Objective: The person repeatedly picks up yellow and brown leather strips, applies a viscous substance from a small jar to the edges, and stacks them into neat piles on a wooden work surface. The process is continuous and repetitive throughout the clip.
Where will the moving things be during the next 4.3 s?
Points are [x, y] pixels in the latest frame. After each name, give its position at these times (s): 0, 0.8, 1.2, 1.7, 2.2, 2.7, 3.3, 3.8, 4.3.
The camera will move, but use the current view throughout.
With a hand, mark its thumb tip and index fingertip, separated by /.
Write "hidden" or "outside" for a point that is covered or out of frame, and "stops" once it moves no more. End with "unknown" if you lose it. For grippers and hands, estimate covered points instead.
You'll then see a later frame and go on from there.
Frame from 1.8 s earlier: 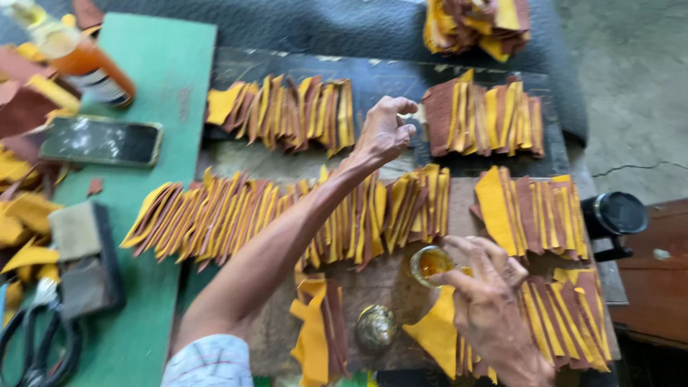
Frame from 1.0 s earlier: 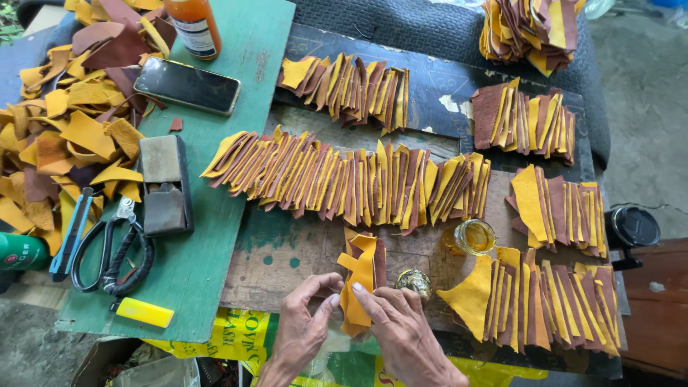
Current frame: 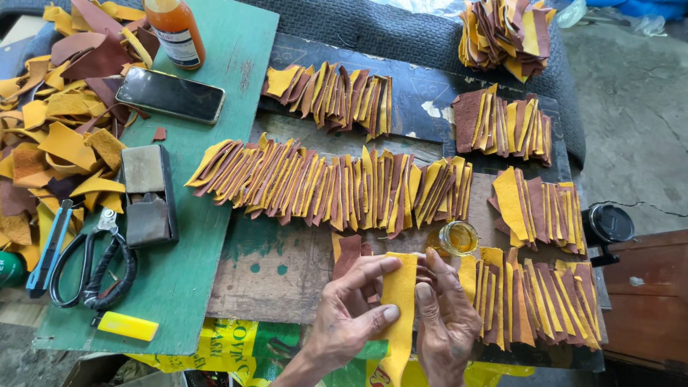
yellow leather strip with side tab: [398, 312] [396, 311] [391, 304] [395, 308] [383, 288] [384, 288] [376, 273] [386, 271] [386, 270]
left hand: [396, 315]/[397, 268] [396, 310]/[398, 263] [391, 301]/[392, 252] [393, 307]/[399, 261] [385, 291]/[379, 238] [389, 293]/[380, 237] [385, 301]/[379, 255] [390, 305]/[390, 262] [394, 307]/[390, 256]
right hand: [419, 288]/[433, 255] [421, 304]/[421, 270] [414, 319]/[410, 288] [430, 305]/[421, 259] [408, 330]/[401, 292] [427, 329]/[416, 303] [485, 265]/[450, 239] [489, 264]/[473, 257] [486, 262]/[463, 253]

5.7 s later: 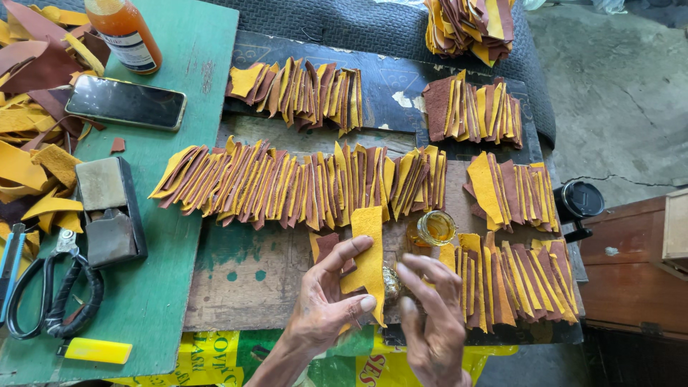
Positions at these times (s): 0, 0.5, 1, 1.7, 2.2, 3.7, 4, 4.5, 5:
yellow leather strip with side tab: [368, 263] [368, 265] [362, 261] [351, 243] [351, 245] [353, 242] [372, 199] [447, 104] [436, 113]
left hand: [373, 302]/[370, 242] [374, 302]/[371, 244] [369, 297]/[364, 240] [371, 287]/[351, 225] [367, 285]/[349, 225] [363, 279]/[351, 222] [381, 236]/[368, 184] [438, 119]/[440, 98] [434, 124]/[430, 104]
right hand: [405, 300]/[399, 272] [398, 299]/[387, 260] [414, 306]/[391, 299] [395, 311]/[381, 280] [408, 308]/[386, 295] [415, 317]/[394, 318] [597, 297]/[613, 276] [505, 255]/[496, 235] [461, 261]/[446, 255]

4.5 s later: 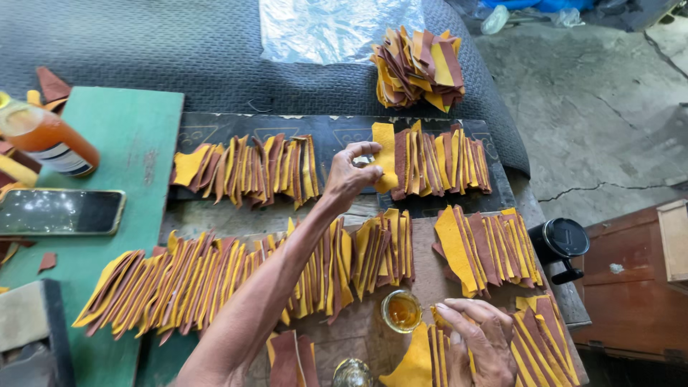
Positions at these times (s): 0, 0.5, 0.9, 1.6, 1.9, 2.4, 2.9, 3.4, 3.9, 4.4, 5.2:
brown leather strip: [284, 360] [284, 360] [284, 360] [284, 360] [284, 360] [290, 365] [298, 374] outside outside outside [321, 364]
left hand: [379, 172]/[380, 148] [382, 171]/[377, 149] [383, 174]/[381, 154] [371, 151]/[369, 137] [297, 254]/[298, 231] [281, 377]/[252, 329] [289, 377]/[271, 336] outside/[318, 362] outside/[317, 361] outside/[300, 346] outside/[300, 343]
right hand: [458, 328]/[444, 307] [420, 330]/[402, 326] [413, 331]/[398, 333] [420, 335]/[400, 324] [420, 330]/[395, 322] [350, 383]/[333, 350] outside/[342, 354] outside/[343, 342] outside/[334, 355] outside outside

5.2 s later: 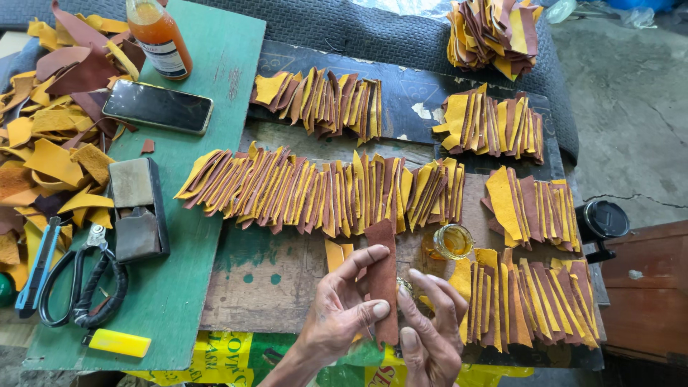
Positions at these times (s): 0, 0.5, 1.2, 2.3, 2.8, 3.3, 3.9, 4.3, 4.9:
brown leather strip: [382, 283] [374, 276] [385, 284] [384, 264] [429, 137] [459, 121] [453, 124] [471, 112] [471, 112]
narrow orange-yellow leather strip: [334, 256] [334, 256] [334, 256] [334, 256] [334, 256] [334, 256] [334, 256] [334, 256] [346, 279]
left hand: [385, 304]/[384, 249] [380, 298]/[376, 243] [382, 305]/[386, 248] [390, 291]/[384, 234] [422, 176]/[409, 130] [453, 130]/[455, 114] [442, 130]/[443, 116] [396, 209]/[404, 191] [353, 344]/[358, 312]
right hand: [405, 331]/[399, 294] [405, 345]/[400, 318] [422, 324]/[407, 280] [405, 337]/[400, 295] [467, 288]/[446, 260] [469, 303]/[464, 275] [488, 284]/[485, 258] [500, 273]/[483, 251] [490, 262]/[456, 249]

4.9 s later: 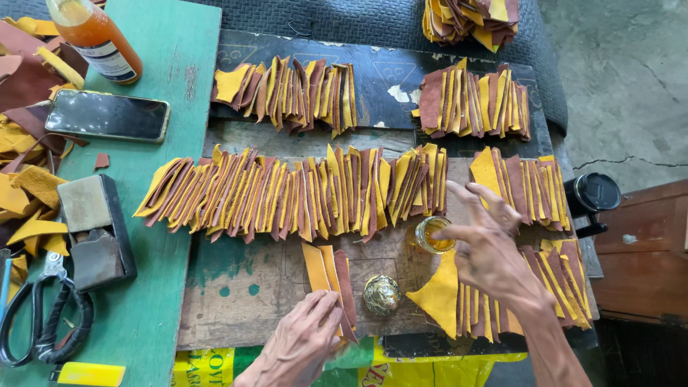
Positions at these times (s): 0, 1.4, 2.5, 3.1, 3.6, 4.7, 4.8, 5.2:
narrow orange-yellow leather strip: [319, 282] [345, 318] [385, 318] [378, 312] [384, 318] [374, 303] [375, 303] [374, 283]
left hand: [334, 344]/[337, 312] [343, 279]/[345, 263] [388, 325]/[390, 268] [379, 306]/[382, 254] [385, 311]/[388, 264] [378, 296]/[373, 239] [378, 296]/[373, 241] [376, 289]/[373, 252]
right hand: [467, 251]/[432, 240] [439, 252]/[435, 246] [406, 303]/[403, 258] [399, 319]/[393, 282] [415, 302]/[409, 256] [418, 328]/[398, 303] [407, 330]/[399, 281] [401, 326]/[392, 284]

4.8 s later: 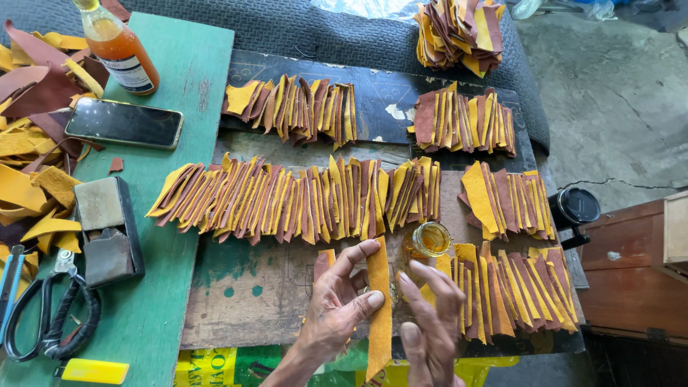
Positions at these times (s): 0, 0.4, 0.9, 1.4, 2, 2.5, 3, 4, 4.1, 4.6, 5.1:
narrow orange-yellow leather strip: [378, 306] [377, 287] [373, 279] [371, 276] [369, 273] [382, 284] [373, 277] [368, 273] [365, 269] [387, 303] [419, 122]
left hand: [383, 296]/[376, 246] [380, 290]/[376, 257] [380, 296]/[373, 245] [379, 296]/[368, 239] [374, 288]/[368, 237] [393, 302]/[380, 243] [384, 294]/[368, 235] [377, 287]/[359, 231] [375, 282]/[353, 227] [377, 309]/[401, 267] [420, 129]/[425, 107]
right hand: [411, 325]/[403, 281] [406, 323]/[395, 285] [405, 327]/[396, 288] [400, 329]/[392, 294] [426, 344]/[399, 323] [419, 313]/[401, 265] [406, 320]/[391, 275] [404, 325]/[387, 293] [404, 331]/[390, 300] [433, 260]/[433, 224] [465, 276]/[461, 253]

